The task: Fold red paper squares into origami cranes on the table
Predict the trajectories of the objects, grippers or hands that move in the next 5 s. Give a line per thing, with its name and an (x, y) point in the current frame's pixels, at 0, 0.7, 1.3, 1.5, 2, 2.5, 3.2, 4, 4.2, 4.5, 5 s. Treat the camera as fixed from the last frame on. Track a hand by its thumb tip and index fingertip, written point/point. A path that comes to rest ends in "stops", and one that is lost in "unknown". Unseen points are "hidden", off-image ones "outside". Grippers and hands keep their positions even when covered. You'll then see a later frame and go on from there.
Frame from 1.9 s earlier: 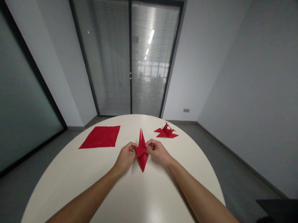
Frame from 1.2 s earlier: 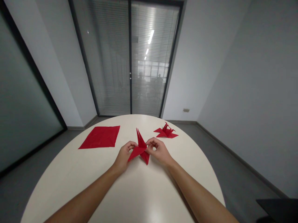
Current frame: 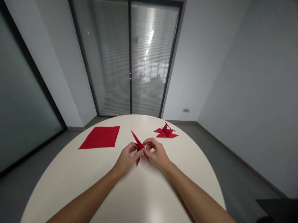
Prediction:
left hand: (143, 150)/(141, 149) (141, 147)/(141, 147) (144, 151)/(141, 152) (142, 149)/(141, 151) (141, 147)/(139, 147) (139, 147)/(136, 149) (141, 147)/(139, 148) (142, 149)/(140, 151) (141, 148)/(141, 148) (140, 148)/(137, 145) (141, 148)/(139, 147)
right hand: (143, 149)/(143, 144) (142, 147)/(144, 147) (144, 144)/(144, 140) (145, 143)/(147, 138) (143, 147)/(145, 142) (143, 149)/(141, 146) (142, 147)/(142, 145) (142, 148)/(143, 148) (142, 147)/(144, 146) stops

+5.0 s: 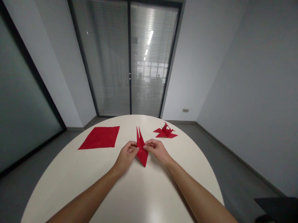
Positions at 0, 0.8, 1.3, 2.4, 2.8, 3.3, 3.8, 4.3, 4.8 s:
right hand: (143, 147)/(145, 145) (141, 153)/(143, 150) (145, 154)/(142, 150) (147, 154)/(143, 149) (144, 150)/(145, 149) (142, 151)/(146, 146) (141, 152)/(145, 146) (141, 149)/(143, 150) (142, 149)/(143, 152)

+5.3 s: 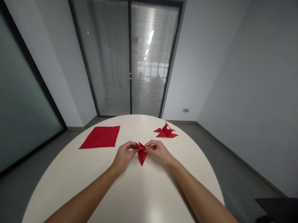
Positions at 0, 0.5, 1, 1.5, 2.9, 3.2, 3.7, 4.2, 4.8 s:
partly folded red paper crane: (142, 152) (143, 156) (144, 157) (142, 157) (141, 156) (143, 154) (142, 153) (142, 154) (141, 158)
left hand: (139, 148)/(139, 147) (139, 157)/(142, 157) (139, 158)/(141, 160) (139, 154)/(136, 143) (141, 153)/(140, 150) (143, 151)/(140, 149) (141, 153)/(140, 155) (143, 152)/(141, 150) (141, 151)/(141, 151)
right hand: (143, 151)/(143, 149) (144, 150)/(143, 146) (144, 153)/(145, 143) (143, 155)/(146, 152) (145, 154)/(143, 151) (147, 151)/(144, 149) (144, 152)/(144, 152) (144, 153)/(143, 150) (146, 153)/(141, 153)

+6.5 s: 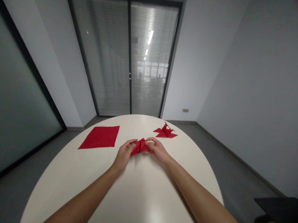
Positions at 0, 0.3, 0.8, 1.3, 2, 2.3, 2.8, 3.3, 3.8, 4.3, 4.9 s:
partly folded red paper crane: (140, 147) (139, 148) (141, 154) (138, 148) (141, 144) (141, 151) (141, 153) stops
left hand: (137, 142)/(138, 141) (139, 145)/(139, 142) (141, 149)/(139, 147) (138, 147)/(134, 145) (140, 148)/(138, 148) (138, 154)/(138, 153) (137, 155)/(138, 150) (138, 155)/(139, 156) (137, 154)/(139, 155) (134, 157)/(140, 158) (135, 158)/(141, 157)
right hand: (145, 143)/(146, 142) (144, 145)/(145, 143) (142, 147)/(141, 149) (140, 156)/(138, 145) (140, 148)/(143, 148) (142, 151)/(144, 149) (143, 152)/(143, 147) (143, 155)/(143, 155) (144, 155)/(143, 154) (148, 157)/(142, 159) (146, 162)/(140, 158)

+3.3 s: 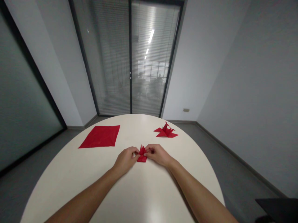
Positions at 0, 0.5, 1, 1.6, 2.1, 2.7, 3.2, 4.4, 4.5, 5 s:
right hand: (144, 155)/(143, 155) (145, 155)/(144, 154) (148, 158)/(143, 159) (146, 163)/(141, 158) (146, 158)/(140, 154) (148, 154)/(144, 150) (147, 157)/(143, 145) (148, 150)/(145, 138) (148, 149)/(146, 136) (149, 146)/(148, 135)

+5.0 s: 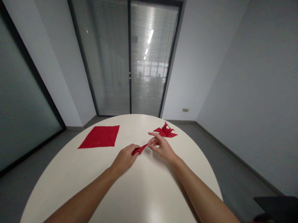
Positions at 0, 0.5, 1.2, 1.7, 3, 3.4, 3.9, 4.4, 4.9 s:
right hand: (148, 146)/(148, 134) (146, 147)/(147, 143) (150, 150)/(151, 151) (149, 149)/(147, 149) (146, 145)/(146, 142) (147, 144)/(148, 144) (142, 152)/(143, 150) (145, 149)/(142, 148) (147, 150)/(142, 151)

